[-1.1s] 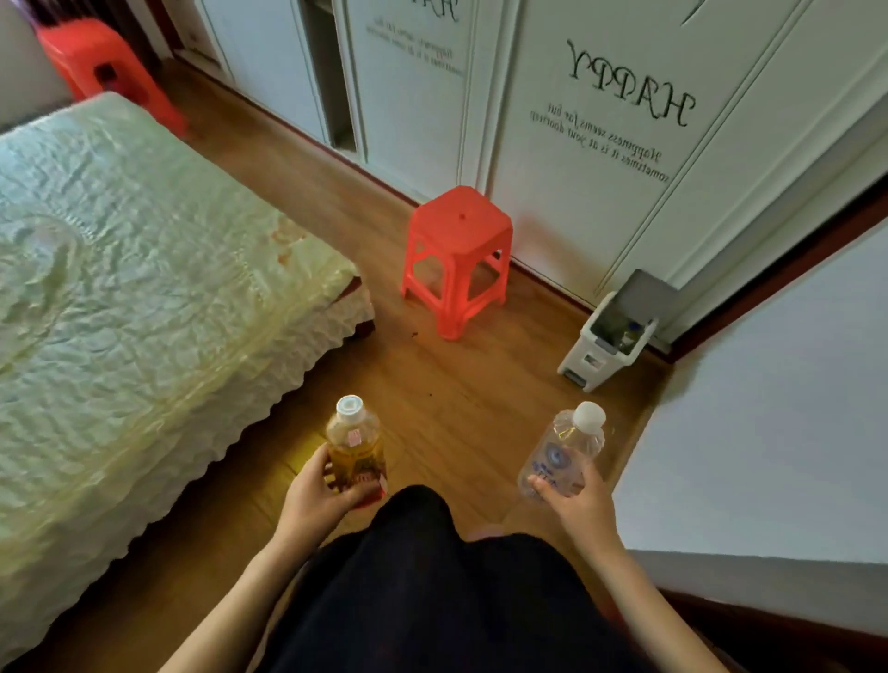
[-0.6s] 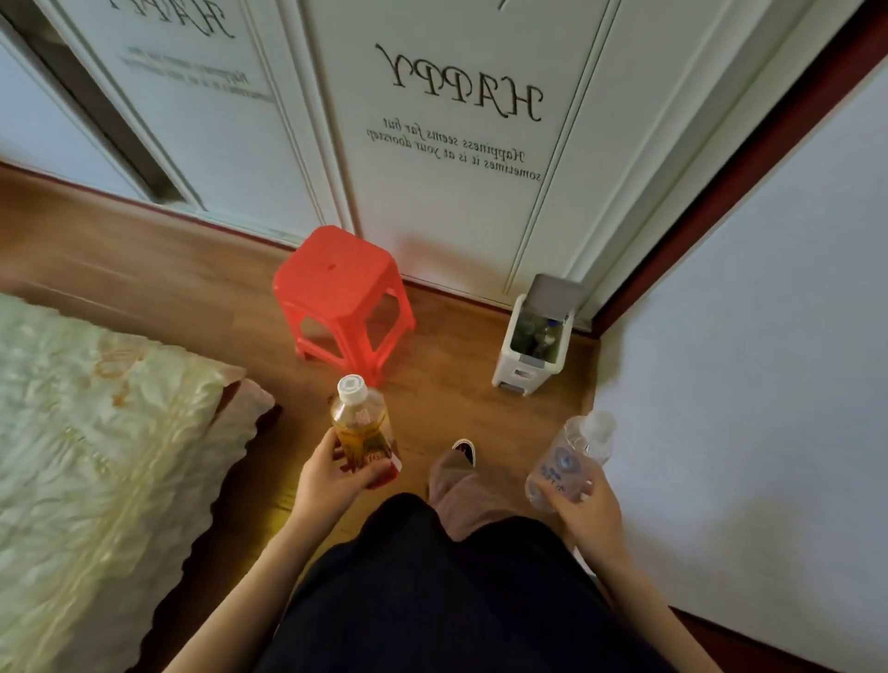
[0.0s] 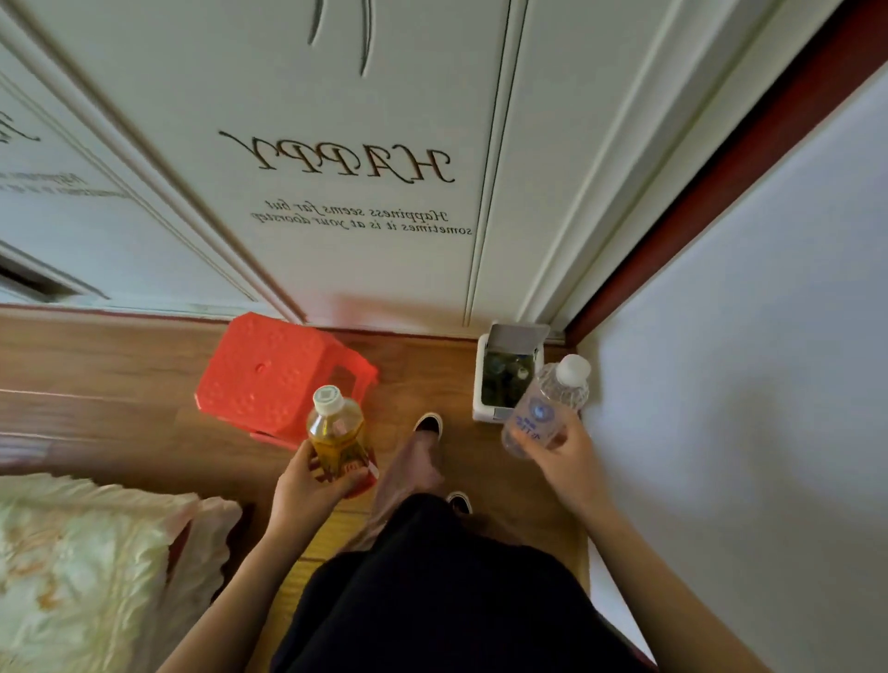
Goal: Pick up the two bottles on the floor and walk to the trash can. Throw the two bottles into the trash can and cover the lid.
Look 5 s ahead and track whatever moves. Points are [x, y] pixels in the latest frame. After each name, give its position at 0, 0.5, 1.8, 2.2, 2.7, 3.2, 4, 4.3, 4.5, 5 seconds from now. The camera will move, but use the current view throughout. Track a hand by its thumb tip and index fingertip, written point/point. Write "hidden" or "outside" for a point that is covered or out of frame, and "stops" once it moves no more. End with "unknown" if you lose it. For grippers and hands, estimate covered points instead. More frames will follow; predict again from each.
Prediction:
amber tea bottle with white cap: [340, 440] [458, 309] [518, 382] [516, 389] [516, 376] stops
clear plastic bottle with blue label: [545, 408] [578, 371] [578, 393] [576, 394] [549, 375] [507, 382] [506, 375] [498, 379] stops
left hand: [372, 476]/[342, 447] [459, 355]/[452, 323] [516, 403]/[504, 384] [516, 404]/[510, 383] [486, 362]/[485, 353] [480, 363]/[473, 346] stops
right hand: [514, 434]/[540, 405] [543, 372]/[567, 371] [551, 396]/[561, 392] [549, 400]/[559, 394] [526, 387]/[539, 376] [498, 380]/[502, 395] [495, 369]/[527, 368] [497, 386]/[502, 388] [501, 375]/[499, 380] [503, 369]/[502, 379]

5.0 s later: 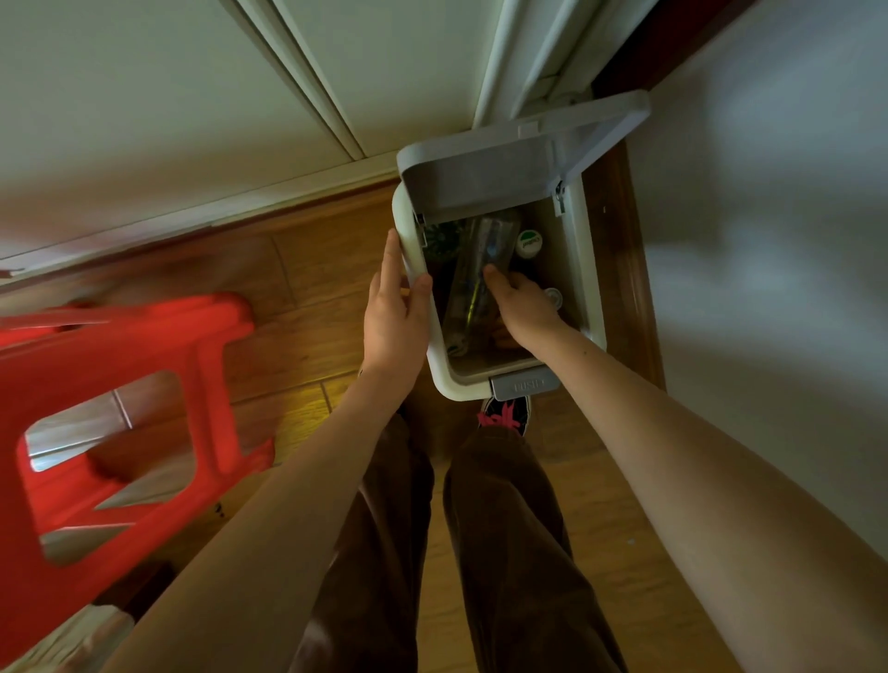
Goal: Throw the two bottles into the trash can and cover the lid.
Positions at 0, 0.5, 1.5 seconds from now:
gray trash can lid: [508, 157] [508, 157] [509, 280]
left hand: [422, 277]/[389, 230] [422, 274]/[396, 230] [475, 329]/[466, 279]
right hand: [486, 261]/[486, 275] [510, 261]/[510, 275] [604, 278]/[575, 279]

